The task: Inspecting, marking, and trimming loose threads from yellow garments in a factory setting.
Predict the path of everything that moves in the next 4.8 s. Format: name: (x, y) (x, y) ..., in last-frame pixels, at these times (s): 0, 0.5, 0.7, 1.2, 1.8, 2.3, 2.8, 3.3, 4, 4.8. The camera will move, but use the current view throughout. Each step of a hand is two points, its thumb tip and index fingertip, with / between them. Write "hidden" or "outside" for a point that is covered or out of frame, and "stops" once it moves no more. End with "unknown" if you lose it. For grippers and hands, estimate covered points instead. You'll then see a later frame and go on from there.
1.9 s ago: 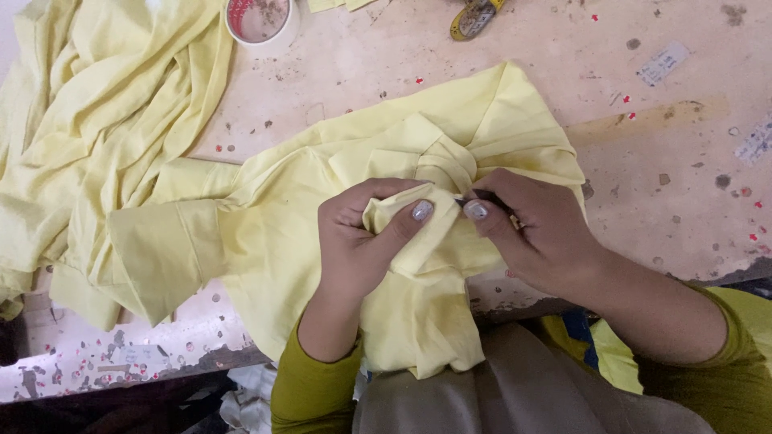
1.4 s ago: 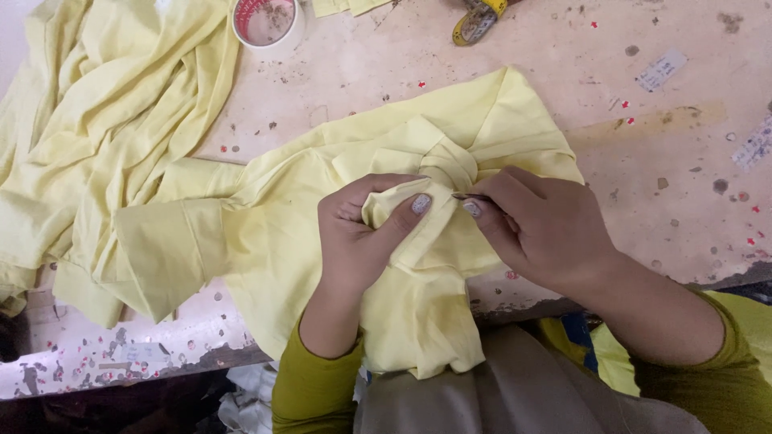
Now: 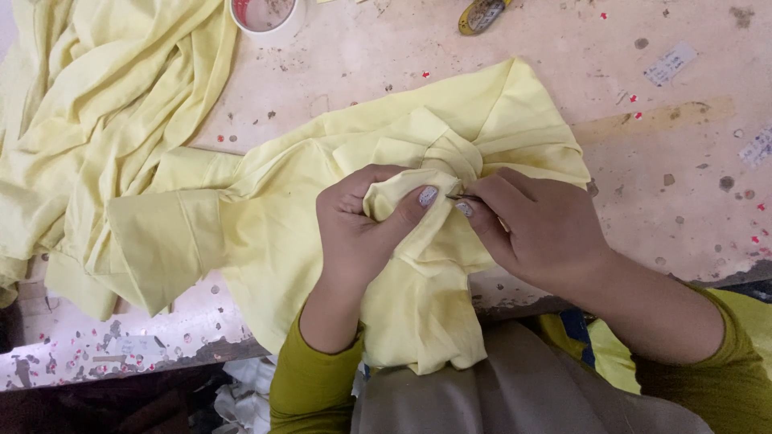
black-bladed thread snips: (479, 203) (478, 203) (478, 203) (545, 207) (476, 205) (476, 207) (482, 211) (480, 207) (484, 203) (497, 230)
right hand: (474, 204)/(477, 200) (473, 204)/(472, 201) (472, 205)/(471, 199) (597, 145)/(550, 167) (471, 207)/(472, 205) (471, 208)/(470, 205) (463, 207)/(466, 216) (471, 201)/(472, 209) (467, 200)/(464, 223) (465, 196)/(463, 200)

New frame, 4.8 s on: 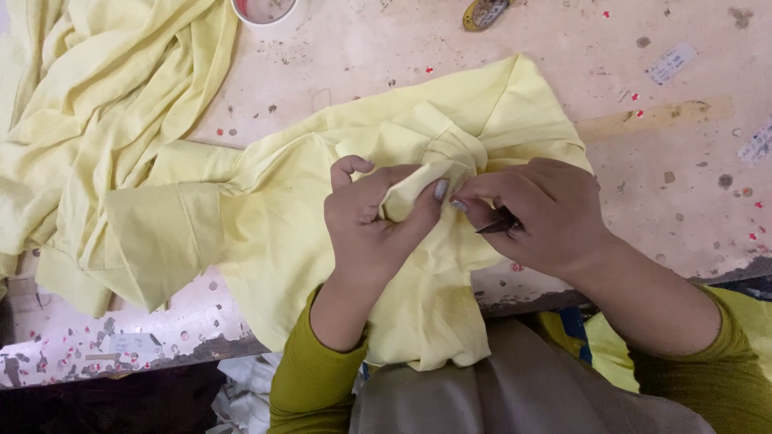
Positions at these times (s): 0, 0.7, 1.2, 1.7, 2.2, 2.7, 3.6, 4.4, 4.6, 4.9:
black-bladed thread snips: (503, 222) (522, 171) (527, 186) (493, 206) (493, 207) (493, 205) (580, 165) (534, 191) (532, 187) (504, 195)
left hand: (438, 185)/(428, 176) (426, 183)/(419, 173) (434, 189)/(418, 183) (442, 190)/(427, 171) (442, 189)/(430, 170) (443, 189)/(430, 174) (444, 185)/(431, 177) (445, 193)/(428, 193) (443, 191)/(429, 186) (441, 187)/(421, 190)
right hand: (471, 188)/(469, 192) (481, 171)/(469, 154) (507, 196)/(494, 178) (483, 202)/(495, 201) (482, 200)/(492, 198) (484, 198)/(492, 197) (517, 171)/(522, 173) (471, 203)/(486, 204) (516, 205)/(502, 180) (495, 192)/(502, 185)

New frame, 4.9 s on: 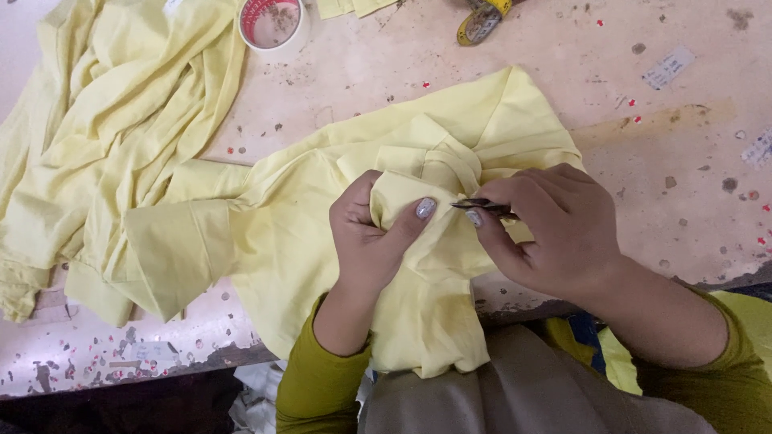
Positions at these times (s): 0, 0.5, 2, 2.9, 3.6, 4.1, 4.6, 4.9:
black-bladed thread snips: (490, 207) (489, 205) (491, 203) (554, 155) (552, 213) (560, 204) (576, 152) (509, 198)
right hand: (481, 205)/(487, 198) (483, 198)/(489, 200) (489, 194)/(493, 199) (531, 163)/(534, 167) (493, 198)/(486, 208) (500, 192)/(501, 197) (541, 139)/(543, 142) (475, 201)/(476, 178)

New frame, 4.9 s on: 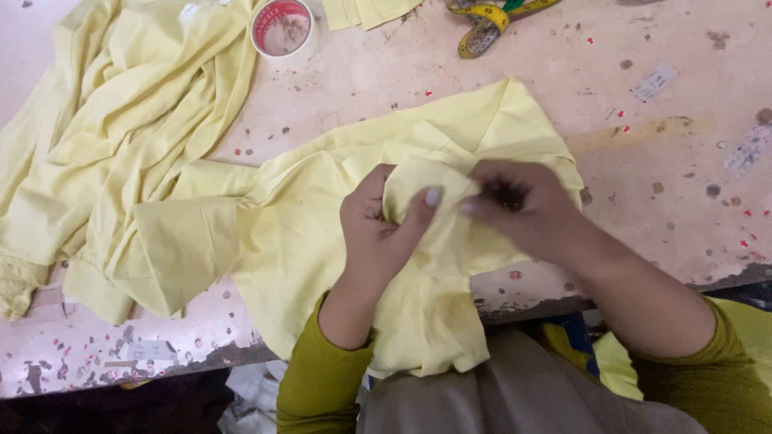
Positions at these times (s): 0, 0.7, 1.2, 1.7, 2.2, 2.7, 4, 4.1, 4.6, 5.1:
pale yellow collared shirt: (398, 216) (412, 216) (403, 208) (399, 202) (399, 197) (397, 201) (397, 200) (396, 201) (381, 219) (389, 202)
black-bladed thread snips: (507, 194) (575, 176) (528, 224) (589, 139) (509, 194) (556, 183) (499, 203) (500, 203) (555, 141) (498, 206)
left hand: (432, 195)/(424, 188) (455, 230)/(433, 224) (447, 213)/(413, 236) (439, 206)/(412, 226) (434, 203)/(419, 216) (439, 208)/(418, 222) (440, 206)/(407, 227) (438, 207)/(410, 225) (428, 205)/(393, 230) (424, 202)/(393, 226)
right hand: (474, 197)/(475, 176) (526, 172)/(521, 161) (475, 197)/(487, 196) (596, 143)/(587, 125) (498, 200)/(521, 183) (552, 181)/(531, 176) (479, 203)/(493, 202) (476, 201)/(488, 204) (570, 124)/(550, 124) (485, 205)/(492, 202)

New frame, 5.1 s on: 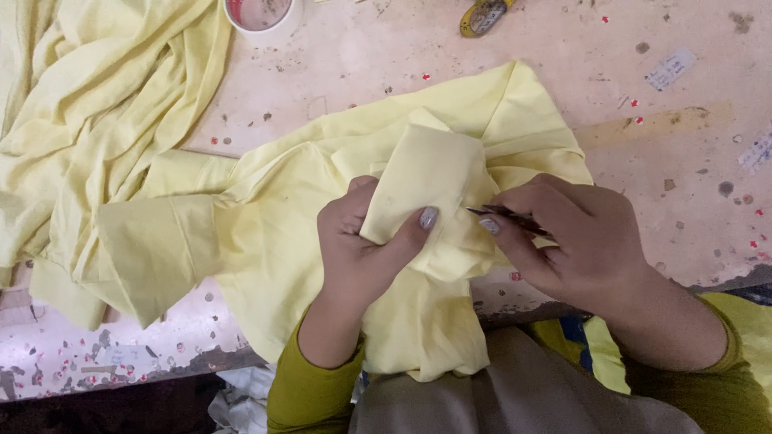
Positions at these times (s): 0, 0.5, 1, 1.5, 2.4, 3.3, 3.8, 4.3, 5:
pale yellow collared shirt: (388, 213) (399, 208) (399, 210) (411, 221) (413, 230) (404, 220) (403, 226) (404, 226) (419, 221)
black-bladed thread snips: (510, 217) (502, 215) (501, 218) (563, 205) (561, 227) (532, 263) (618, 206) (542, 203) (620, 177)
left hand: (429, 213)/(393, 241) (435, 215)/(395, 247) (436, 216)/(407, 238) (454, 250)/(449, 226) (452, 244)/(458, 233) (457, 225)/(441, 177) (453, 220)/(449, 190) (443, 213)/(421, 252) (483, 256)/(450, 257)
right hand: (496, 215)/(504, 212) (493, 212)/(500, 210) (489, 219)/(496, 214) (504, 206)/(514, 202) (509, 245)/(517, 222) (488, 226)/(491, 224) (568, 209)/(566, 198) (478, 219)/(487, 178) (560, 169)/(572, 156)

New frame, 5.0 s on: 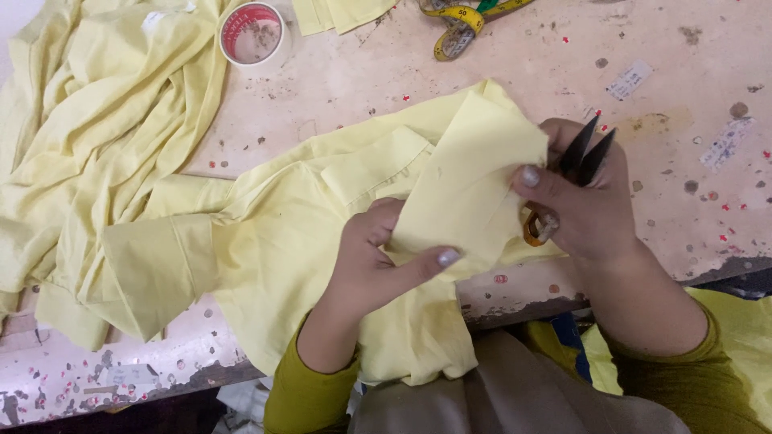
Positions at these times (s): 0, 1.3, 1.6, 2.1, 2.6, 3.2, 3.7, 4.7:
pale yellow collared shirt: (396, 223) (412, 217) (388, 224) (393, 219) (386, 220) (387, 223) (373, 219) (378, 217)
black-bladed thread snips: (569, 175) (635, 142) (617, 181) (579, 162) (574, 168) (533, 187) (474, 234) (466, 228)
left hand: (453, 250)/(425, 254) (442, 248)/(402, 256) (432, 225)/(405, 243) (420, 226)/(407, 231) (403, 219)/(400, 229) (425, 230)/(422, 226) (414, 213)/(400, 230) (418, 214)/(402, 225)
right hand: (518, 170)/(528, 158) (601, 124)/(595, 88) (526, 202)/(598, 176) (515, 171)/(528, 177) (511, 182)/(522, 183) (479, 202)/(503, 194) (457, 234)/(467, 228) (453, 224)/(464, 222)

